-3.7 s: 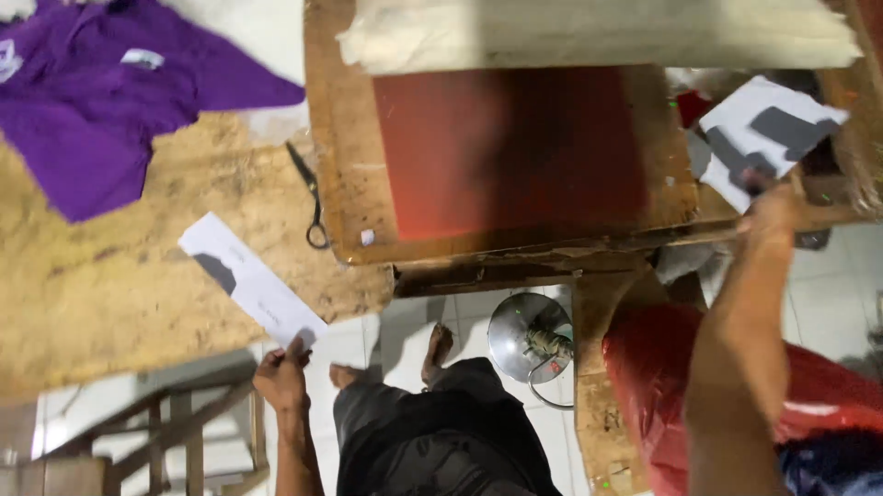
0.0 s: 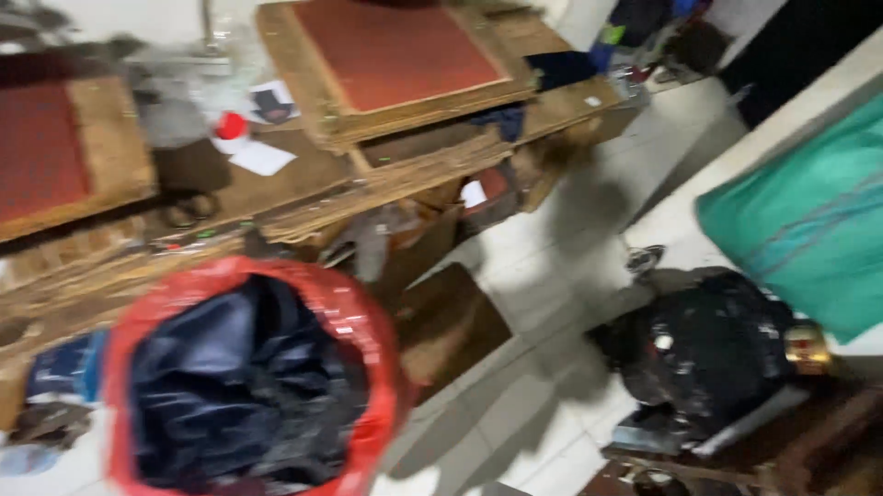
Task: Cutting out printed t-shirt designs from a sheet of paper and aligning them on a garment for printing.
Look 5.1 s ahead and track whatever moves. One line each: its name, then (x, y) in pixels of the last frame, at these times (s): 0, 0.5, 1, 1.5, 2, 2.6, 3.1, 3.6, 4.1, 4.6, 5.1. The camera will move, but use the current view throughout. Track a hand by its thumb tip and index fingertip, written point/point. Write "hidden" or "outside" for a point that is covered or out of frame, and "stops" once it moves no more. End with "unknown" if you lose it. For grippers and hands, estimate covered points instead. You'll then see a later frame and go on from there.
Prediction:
white paper strip: hidden hidden (706, 234) (742, 102) (639, 35) (579, 60) (575, 58) stops
large black scissors: hidden hidden (573, 203) (571, 68) (498, 65) (495, 57) stops

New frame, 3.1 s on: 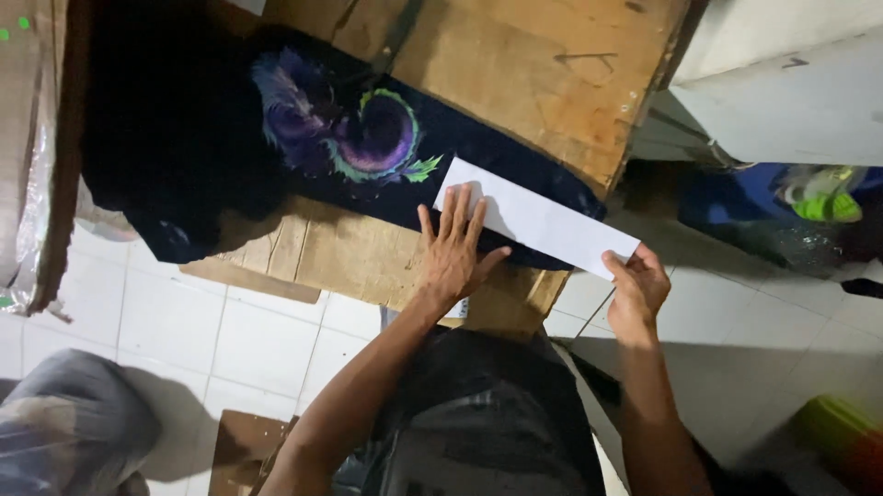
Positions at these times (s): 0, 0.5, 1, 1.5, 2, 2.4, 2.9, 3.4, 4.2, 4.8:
white paper strip: (535, 219) (530, 215) (533, 211) (533, 212) (523, 209) stops
right hand: (600, 254)/(625, 240) (596, 249)/(623, 237) (585, 247)/(609, 249) (586, 241)/(607, 247) (587, 247)/(598, 236) (546, 253)/(589, 233) (580, 246)/(586, 233) (578, 247)/(592, 236) (584, 244)/(593, 238) (586, 246)/(594, 237)

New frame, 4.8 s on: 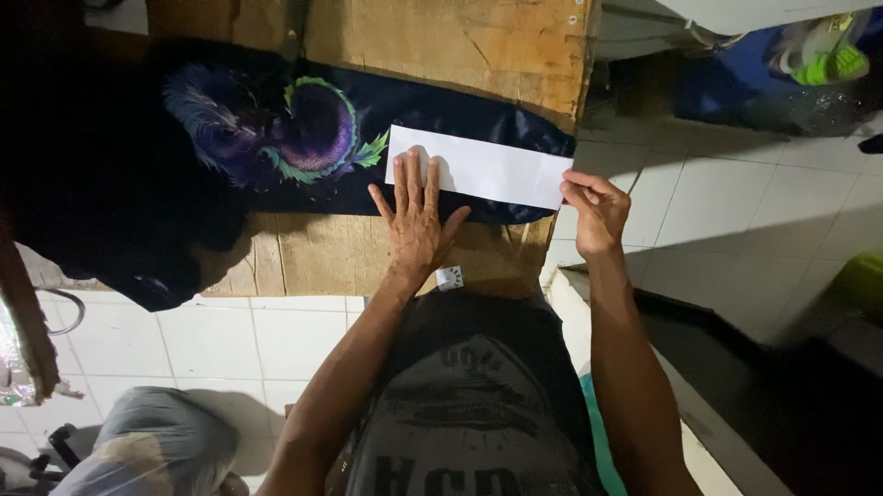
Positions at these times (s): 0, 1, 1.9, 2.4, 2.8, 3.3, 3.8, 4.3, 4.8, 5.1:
white paper strip: (479, 168) (479, 167) (477, 165) (477, 165) (483, 162) (549, 228) (619, 264) (619, 300) (610, 324) (601, 325)
left hand: (469, 208)/(433, 158) (470, 209)/(435, 159) (471, 209)/(434, 158) (471, 210)/(434, 159) (500, 211)/(457, 146) (606, 252)/(616, 234) (622, 275)/(624, 224) (646, 308)/(649, 276) (641, 294)/(643, 293) (640, 299)/(644, 295)
right hand: (558, 186)/(565, 174) (554, 192)/(562, 173) (556, 190)/(562, 167) (556, 190)/(563, 166) (567, 201)/(597, 155) (603, 241)/(634, 179) (656, 266)/(697, 223) (662, 292)/(708, 254) (641, 286)/(638, 300) (646, 288)/(643, 300)

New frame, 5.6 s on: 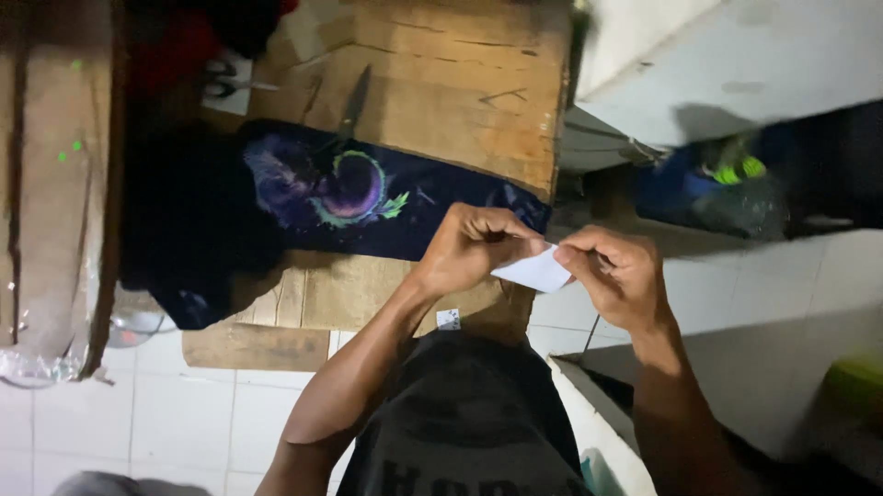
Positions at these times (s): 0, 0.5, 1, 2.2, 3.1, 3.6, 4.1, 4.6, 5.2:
white paper strip: (535, 270) (413, 248) (281, 215) (318, 196) (319, 195) (278, 182) (300, 195) stops
large black scissors: (349, 120) (349, 120) (348, 120) (468, 125) (439, 97) (465, 291) (438, 273) stops
left hand: (535, 244)/(544, 237) (404, 238)/(405, 223) (271, 214)/(270, 213) (310, 187)/(300, 137) (296, 209)/(305, 177) (284, 199)/(291, 141) (306, 213)/(323, 161) stops
right hand: (558, 244)/(559, 258) (429, 228)/(433, 234) (318, 154)/(342, 142) (359, 223)/(422, 132) (357, 182)/(400, 122) (467, 363)/(465, 308) (436, 348)/(436, 292) (434, 346)/(440, 284) (435, 345)/(438, 282)

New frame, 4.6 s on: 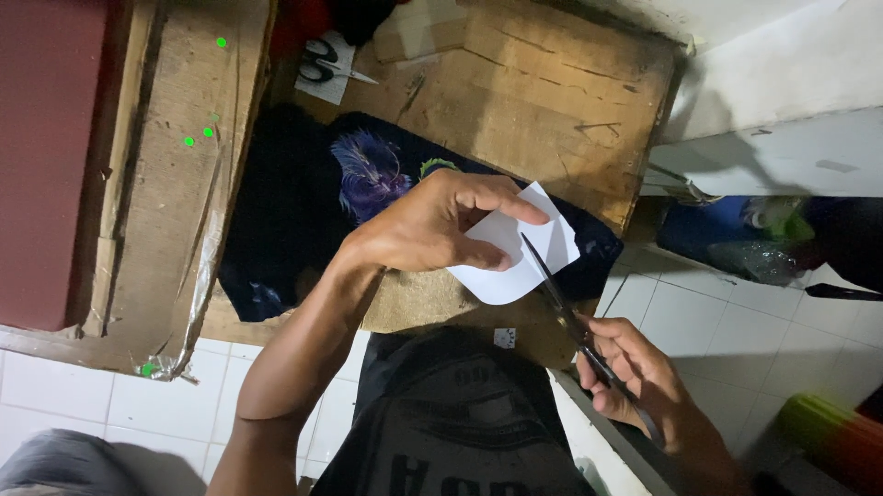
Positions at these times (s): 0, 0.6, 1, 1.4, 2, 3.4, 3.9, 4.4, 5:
white paper strip: (510, 248) (511, 249) (511, 251) (512, 250) (510, 249) (501, 261) (503, 266) (502, 266) (417, 255)
large black scissors: (568, 318) (570, 318) (570, 319) (570, 319) (572, 317) (567, 316) (568, 314) (564, 311) (601, 172)
left hand: (512, 264)/(544, 220) (512, 265)/(545, 221) (510, 268)/(545, 222) (511, 268)/(544, 222) (511, 266)/(546, 222) (502, 276)/(537, 232) (506, 283)/(540, 240) (507, 283)/(539, 240) (425, 260)/(447, 201)
right hand: (593, 403)/(580, 333) (592, 401)/(580, 332) (595, 404)/(580, 333) (593, 402)/(579, 332) (596, 402)/(583, 332) (587, 395)/(584, 331) (584, 392)/(581, 327) (576, 390)/(577, 321) (589, 207)/(602, 173)

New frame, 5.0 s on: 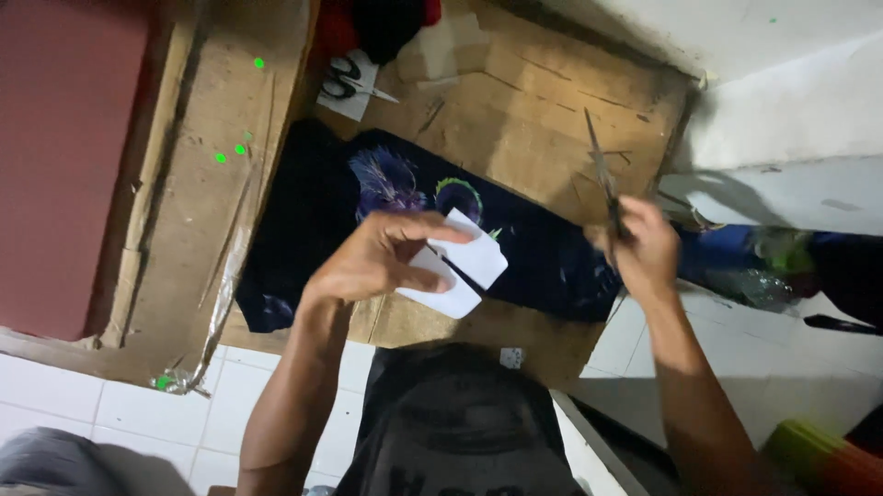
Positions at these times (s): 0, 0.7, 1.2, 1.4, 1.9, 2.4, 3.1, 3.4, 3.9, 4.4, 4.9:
white paper strip: (441, 285) (463, 283) (564, 325) (560, 319) (573, 266) (567, 264) stops
large black scissors: (610, 200) (549, 104) (549, 104) (549, 104) hidden hidden hidden hidden hidden hidden hidden
small white paper offcut: (473, 249) (524, 136) (611, 146) (611, 146) hidden hidden hidden hidden hidden hidden hidden
left hand: (449, 290)/(474, 234) (466, 283)/(487, 211) (501, 336)/(515, 303) (503, 302)/(508, 275) (551, 308)/(539, 271) (544, 307)/(531, 267) (540, 308)/(531, 268) (539, 307)/(531, 269) (537, 311)/(531, 270) (535, 311)/(530, 271) (522, 295)/(511, 257)
right hand: (600, 236)/(615, 205) (541, 147)/(553, 124) (628, 345)/(652, 321) (619, 352)/(633, 342) (623, 302)/(634, 298) (617, 300)/(629, 295) (623, 289)/(632, 283) (625, 292)/(634, 286) (622, 296)/(630, 291) (611, 304)/(626, 296) (614, 303)/(631, 294)

